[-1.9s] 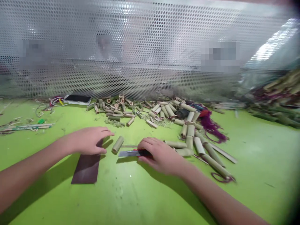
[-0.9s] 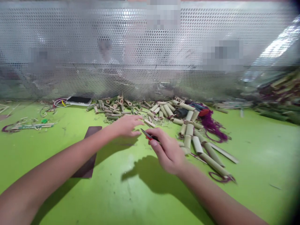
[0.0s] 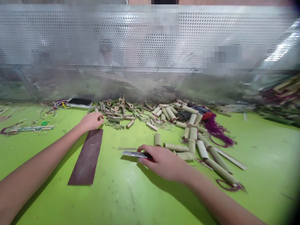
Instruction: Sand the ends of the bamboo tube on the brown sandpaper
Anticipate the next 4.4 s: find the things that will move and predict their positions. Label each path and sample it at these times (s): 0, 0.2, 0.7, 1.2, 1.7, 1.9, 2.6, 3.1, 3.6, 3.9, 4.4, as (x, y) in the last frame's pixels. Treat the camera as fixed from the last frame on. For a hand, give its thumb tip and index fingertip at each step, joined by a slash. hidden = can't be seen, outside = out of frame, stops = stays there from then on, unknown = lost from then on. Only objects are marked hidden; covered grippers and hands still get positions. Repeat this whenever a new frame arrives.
red and black utility knife: (146, 156) (146, 156) (145, 154) (145, 155) (144, 154) (144, 154) (140, 149) stops
dark green bamboo tube: hidden hidden hidden hidden (108, 113) (100, 123) (99, 141) (105, 137) (106, 137) (107, 142) (107, 144)
left hand: (106, 121)/(103, 119) (106, 121)/(105, 118) (118, 121)/(118, 118) (117, 109)/(118, 105) (108, 115)/(109, 110) (102, 126)/(105, 118) (102, 141)/(108, 139) (102, 140)/(105, 135) (99, 139)/(99, 140) (100, 144)/(101, 146) (102, 148)/(104, 147)
right hand: (139, 158)/(139, 158) (139, 157)/(139, 157) (140, 157)/(139, 156) (139, 157)/(139, 156) (139, 157)/(139, 156) (139, 157)/(139, 155) (106, 138)/(108, 136) (107, 132)/(109, 139) (109, 136)/(109, 137) (109, 137)/(109, 135) (105, 139)/(107, 135)

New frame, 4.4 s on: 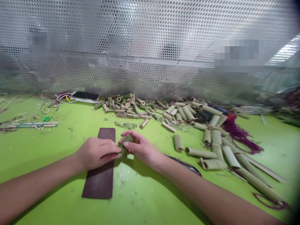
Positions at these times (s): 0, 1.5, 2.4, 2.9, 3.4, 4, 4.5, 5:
brown sandpaper strip: (102, 169) (109, 171) (109, 170) (108, 170) (108, 170) (110, 170) stops
dark green bamboo tube: (124, 149) (118, 155) hidden hidden (121, 155) (122, 153) (114, 160) (119, 151)
left hand: (119, 154)/(120, 152) (106, 178)/(120, 140) (104, 181)/(120, 140) unknown
right hand: (122, 143)/(121, 137) (120, 156)/(116, 153) (119, 170)/(117, 167) (118, 174)/(117, 169) (118, 165)/(118, 160) (116, 158)/(116, 155) (114, 166)/(115, 161) (115, 162)/(118, 159)

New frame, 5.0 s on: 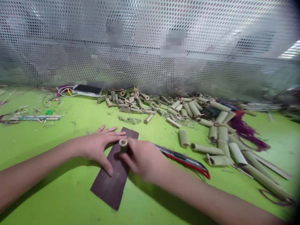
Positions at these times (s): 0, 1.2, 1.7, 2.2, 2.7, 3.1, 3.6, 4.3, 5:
dark green bamboo tube: (124, 146) (123, 146) (123, 146) (121, 148) (121, 152) (127, 141) (126, 140) (127, 136) (118, 157)

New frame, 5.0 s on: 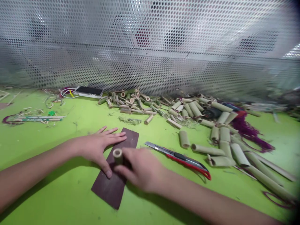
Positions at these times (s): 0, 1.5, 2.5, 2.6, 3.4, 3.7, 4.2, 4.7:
dark green bamboo tube: (118, 157) (117, 158) (116, 157) (120, 147) (130, 135) (123, 147) (125, 143) (127, 140)
right hand: (119, 158)/(123, 155) (120, 156)/(122, 153) (120, 155)/(122, 153) (119, 155)/(122, 153) (123, 150)/(126, 149) (121, 154)/(124, 153) stops

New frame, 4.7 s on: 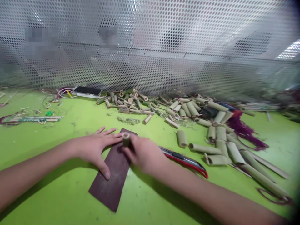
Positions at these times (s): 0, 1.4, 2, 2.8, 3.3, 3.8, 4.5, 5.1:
dark green bamboo tube: (126, 140) (116, 154) (127, 137) (119, 149) (122, 147) (126, 141) stops
right hand: (122, 154)/(124, 152) (119, 157)/(122, 154) (121, 157)/(123, 156) (118, 159)/(119, 156) (120, 158)/(121, 155) stops

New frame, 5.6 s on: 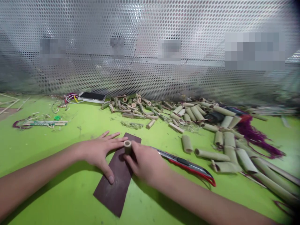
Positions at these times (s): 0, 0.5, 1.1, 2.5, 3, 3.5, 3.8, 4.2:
brown sandpaper strip: hidden (119, 171) (117, 176) (121, 168) (130, 175) (129, 180) (129, 180) (130, 176)
dark green bamboo tube: (127, 148) (130, 143) (119, 162) (133, 148) (138, 157) (130, 159) (132, 160) (138, 146)
right hand: (124, 162)/(125, 159) (125, 159)/(126, 156) (121, 165)/(122, 162) (125, 154)/(125, 151) (131, 161)/(131, 157) (127, 163)/(129, 154) (129, 162)/(131, 153) (130, 160)/(133, 154)

